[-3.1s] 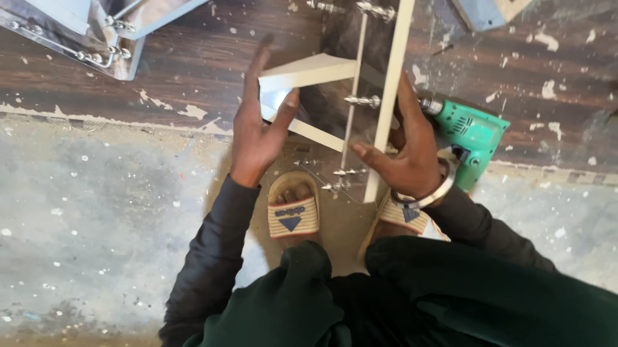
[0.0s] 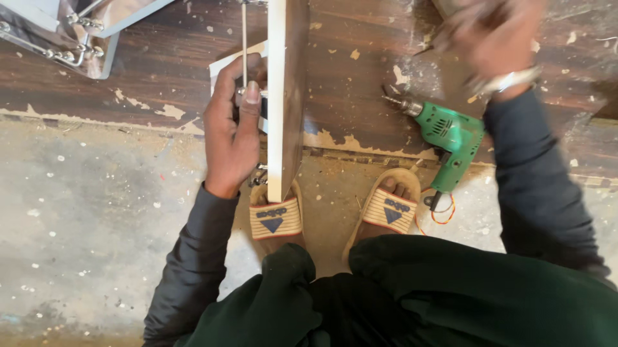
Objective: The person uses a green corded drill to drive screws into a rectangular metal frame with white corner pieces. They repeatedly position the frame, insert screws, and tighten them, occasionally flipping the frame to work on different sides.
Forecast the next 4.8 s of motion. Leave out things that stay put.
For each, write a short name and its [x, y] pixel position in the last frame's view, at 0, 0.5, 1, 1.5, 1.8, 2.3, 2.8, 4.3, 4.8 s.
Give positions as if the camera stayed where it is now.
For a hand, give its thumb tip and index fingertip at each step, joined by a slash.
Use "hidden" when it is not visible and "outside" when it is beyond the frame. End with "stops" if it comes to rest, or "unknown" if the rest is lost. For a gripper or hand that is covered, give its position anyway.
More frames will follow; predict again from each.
white-edged shelf frame with metal rails: [280, 92] [282, 98] [279, 102] [280, 103] [279, 104] [277, 101] [281, 98] [293, 105] [294, 103]
green corded drill: [452, 135] [452, 135] [452, 135] [452, 135] [452, 135] [452, 135] [460, 127] [464, 139] [465, 137]
black screw: hidden hidden [364, 111] [362, 111] [364, 106] [374, 105] [372, 87] [315, 102] [314, 103]
left hand: [253, 86]/[256, 57] [255, 87]/[256, 58] [254, 86]/[257, 62] [253, 88]/[259, 61] [254, 88]/[261, 63] [245, 87]/[250, 64] [292, 109]/[255, 66] [272, 83]/[271, 77] [266, 82]/[274, 85]

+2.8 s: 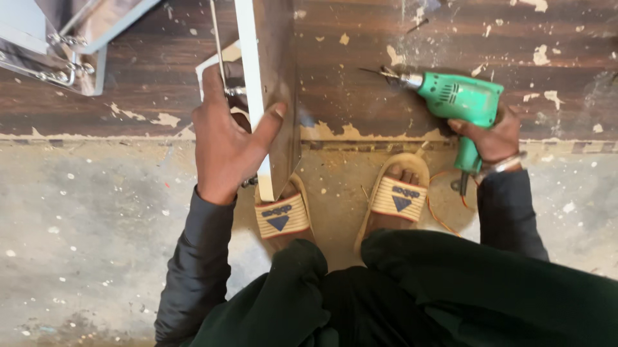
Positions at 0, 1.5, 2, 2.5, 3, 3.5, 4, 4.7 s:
white-edged shelf frame with metal rails: [263, 92] [279, 99] [280, 95] [276, 92] [268, 83] stops
green corded drill: [462, 101] [443, 109] [449, 106] [475, 111] [495, 131] [492, 141] [458, 151] [478, 160]
black screw: [368, 70] [304, 93] [305, 93] [374, 100] [374, 100] [374, 100] [374, 100] hidden
black screw: [384, 71] [384, 71] [384, 71] [384, 71] [384, 71] [367, 79] [334, 101] [340, 96]
left hand: [278, 103]/[235, 62] [255, 78]/[256, 72] [248, 77]/[259, 80] [236, 84]/[230, 81] [381, 110]/[392, 88] [363, 91]/[366, 80] [331, 100]/[339, 98] [288, 129]/[287, 107]
right hand: [448, 117]/[465, 99] [453, 155]/[488, 97] [456, 155]/[489, 101] [479, 143]/[500, 116] [483, 165]/[508, 139] [475, 176]/[504, 149] [457, 180]/[490, 141] [468, 190]/[477, 158]

